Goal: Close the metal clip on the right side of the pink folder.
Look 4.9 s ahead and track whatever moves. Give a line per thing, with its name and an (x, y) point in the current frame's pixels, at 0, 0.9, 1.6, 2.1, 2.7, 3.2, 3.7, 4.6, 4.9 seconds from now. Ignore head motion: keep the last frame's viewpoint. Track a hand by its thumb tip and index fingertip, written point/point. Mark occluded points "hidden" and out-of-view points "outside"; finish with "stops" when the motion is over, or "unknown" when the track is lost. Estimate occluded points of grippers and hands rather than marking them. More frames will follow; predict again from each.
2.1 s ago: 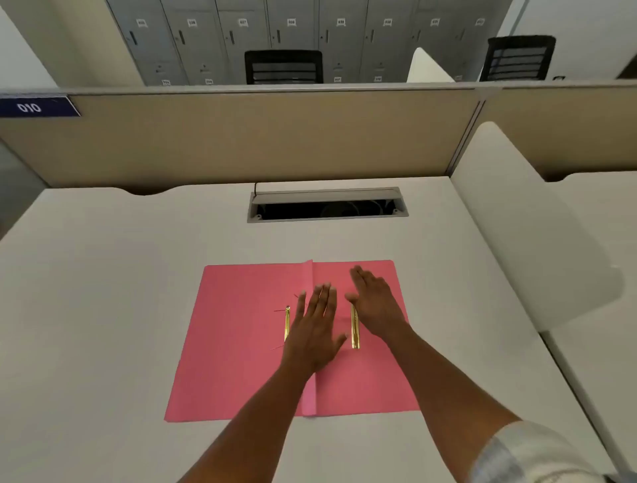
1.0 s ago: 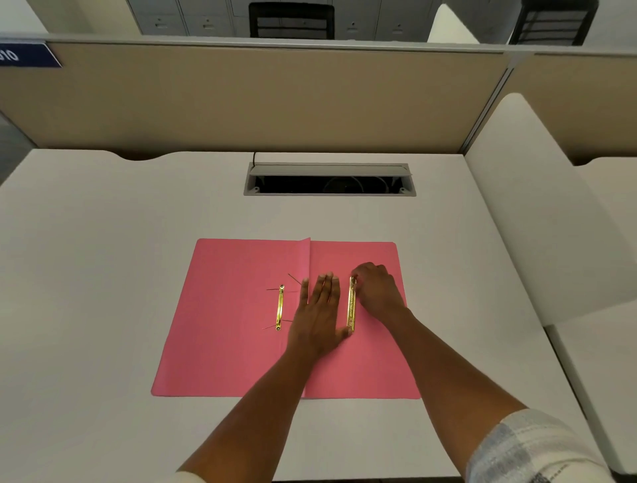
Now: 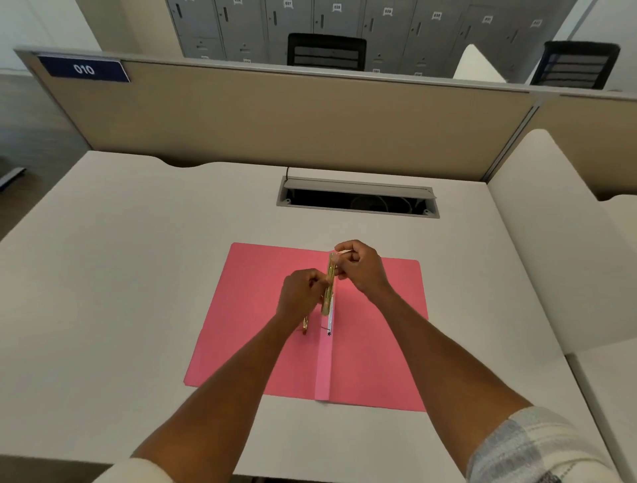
gold metal clip bar: (328, 289) (311, 306) (314, 307) (316, 307) (317, 307) (317, 306) (319, 307) (326, 313) (329, 314)
left hand: (326, 278)/(325, 289) (307, 305)/(309, 310) (311, 304)/(314, 309) (312, 305)/(315, 311) (314, 305)/(318, 311) (315, 303)/(319, 308) (317, 305)/(321, 310) (319, 312)/(325, 315) (325, 314)/(324, 315)
right hand: (336, 259)/(338, 253) (316, 335)/(314, 329) (318, 332)/(317, 330) (319, 331)/(316, 328) (326, 295)/(324, 282) (324, 293)/(319, 289) (325, 293)/(321, 288) (332, 322)/(333, 324) (332, 323)/(336, 324)

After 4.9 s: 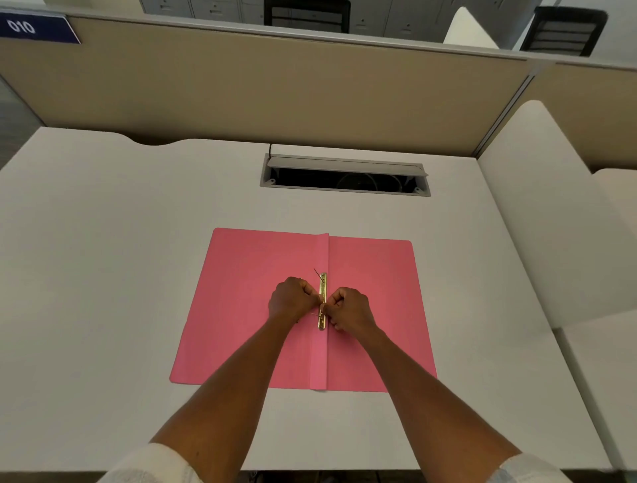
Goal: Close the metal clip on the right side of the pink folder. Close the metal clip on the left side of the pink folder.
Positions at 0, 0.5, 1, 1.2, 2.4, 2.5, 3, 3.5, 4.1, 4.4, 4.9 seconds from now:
left hand: (318, 301)/(317, 302) (328, 299)/(316, 302) (325, 300)/(315, 301) (322, 300)/(312, 301) (321, 291)/(320, 280) (321, 291)/(319, 282) (322, 292)/(319, 282) (323, 293)/(321, 281) (316, 297)/(317, 284) stops
right hand: (326, 310)/(330, 311) (333, 293)/(330, 289) (327, 274)/(325, 269) (322, 274)/(320, 270) (330, 272)/(328, 270) (330, 272)/(329, 270) (328, 272)/(327, 269) (327, 281)/(330, 275) (320, 308)/(330, 325) (322, 336)/(327, 340) (328, 329)/(320, 328)

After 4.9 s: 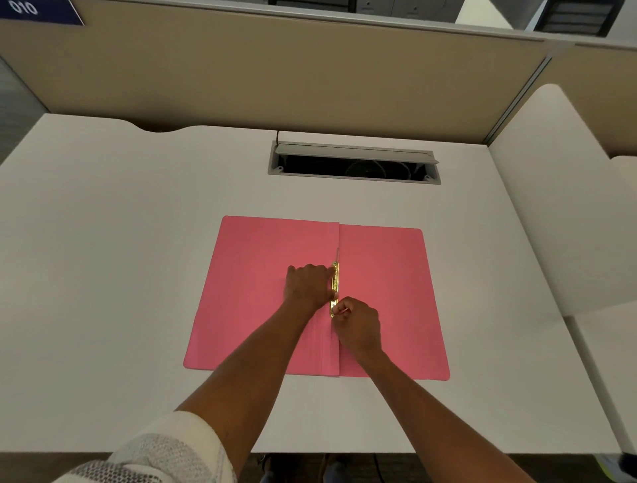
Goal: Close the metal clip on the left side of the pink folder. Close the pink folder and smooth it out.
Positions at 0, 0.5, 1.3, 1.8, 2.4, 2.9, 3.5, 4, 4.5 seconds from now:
left hand: (333, 291)/(328, 273) (334, 292)/(328, 274) (331, 299)/(328, 275) (333, 303)/(327, 276) (330, 304)/(326, 278) (330, 302)/(326, 279) (331, 303)/(327, 276) stops
right hand: (339, 316)/(332, 315) (342, 314)/(336, 315) (341, 319)/(333, 311) (340, 316)/(331, 311) (348, 321)/(337, 317) (342, 325)/(335, 320) (345, 324)/(340, 318) (369, 298)/(386, 274) (369, 299)/(387, 274)

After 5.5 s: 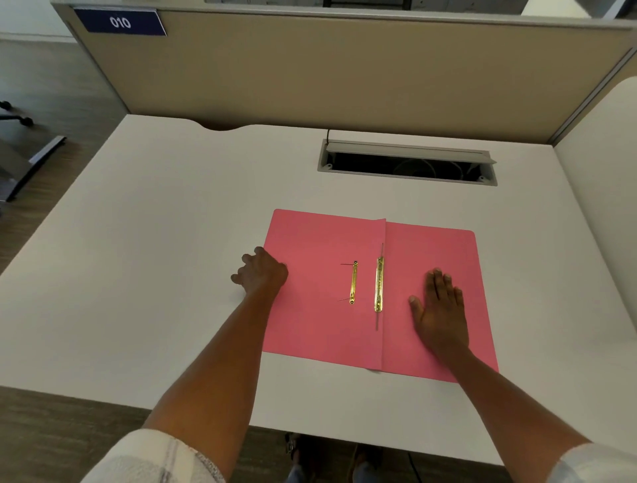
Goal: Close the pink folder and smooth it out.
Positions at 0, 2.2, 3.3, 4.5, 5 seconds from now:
pink folder: (370, 291) (416, 298) (436, 302) (437, 300) (407, 288)
left hand: (281, 266)/(263, 261) (396, 236)/(380, 236) (386, 281)/(367, 265) (392, 288)/(382, 272) (359, 277)/(353, 261)
right hand: (416, 298)/(434, 276) (465, 303)/(477, 278) (514, 300)/(518, 284) (479, 302)/(504, 283) (458, 288)/(476, 271)

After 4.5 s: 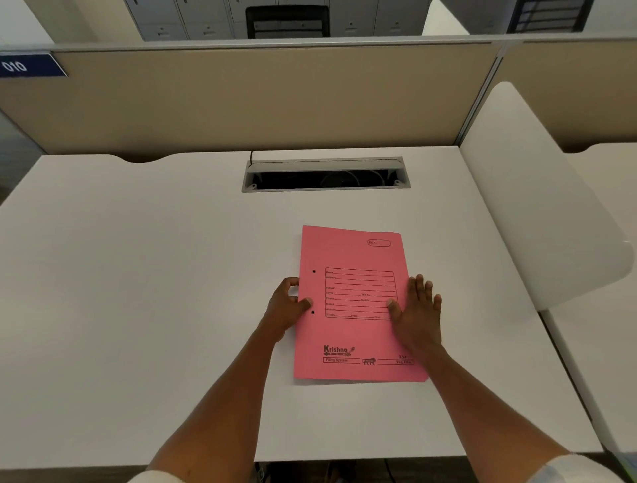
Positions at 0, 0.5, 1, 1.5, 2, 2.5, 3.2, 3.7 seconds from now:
pink folder: (356, 304) (325, 297) (282, 286) (219, 268) (188, 225) (193, 210) stops
left hand: (311, 299)/(302, 284) (277, 292)/(271, 278) (229, 289)/(225, 275) (170, 273)/(166, 261) (143, 224)/(141, 210) (151, 204)/(152, 195) (177, 205)/(173, 189) (194, 215)/(186, 197)
right hand: (393, 301)/(415, 279) (369, 290)/(387, 271) (322, 279)/(334, 270) (257, 258)/(269, 241) (222, 215)/(230, 198) (226, 206)/(232, 193) (212, 212)/(221, 192) (201, 216)/(220, 197)

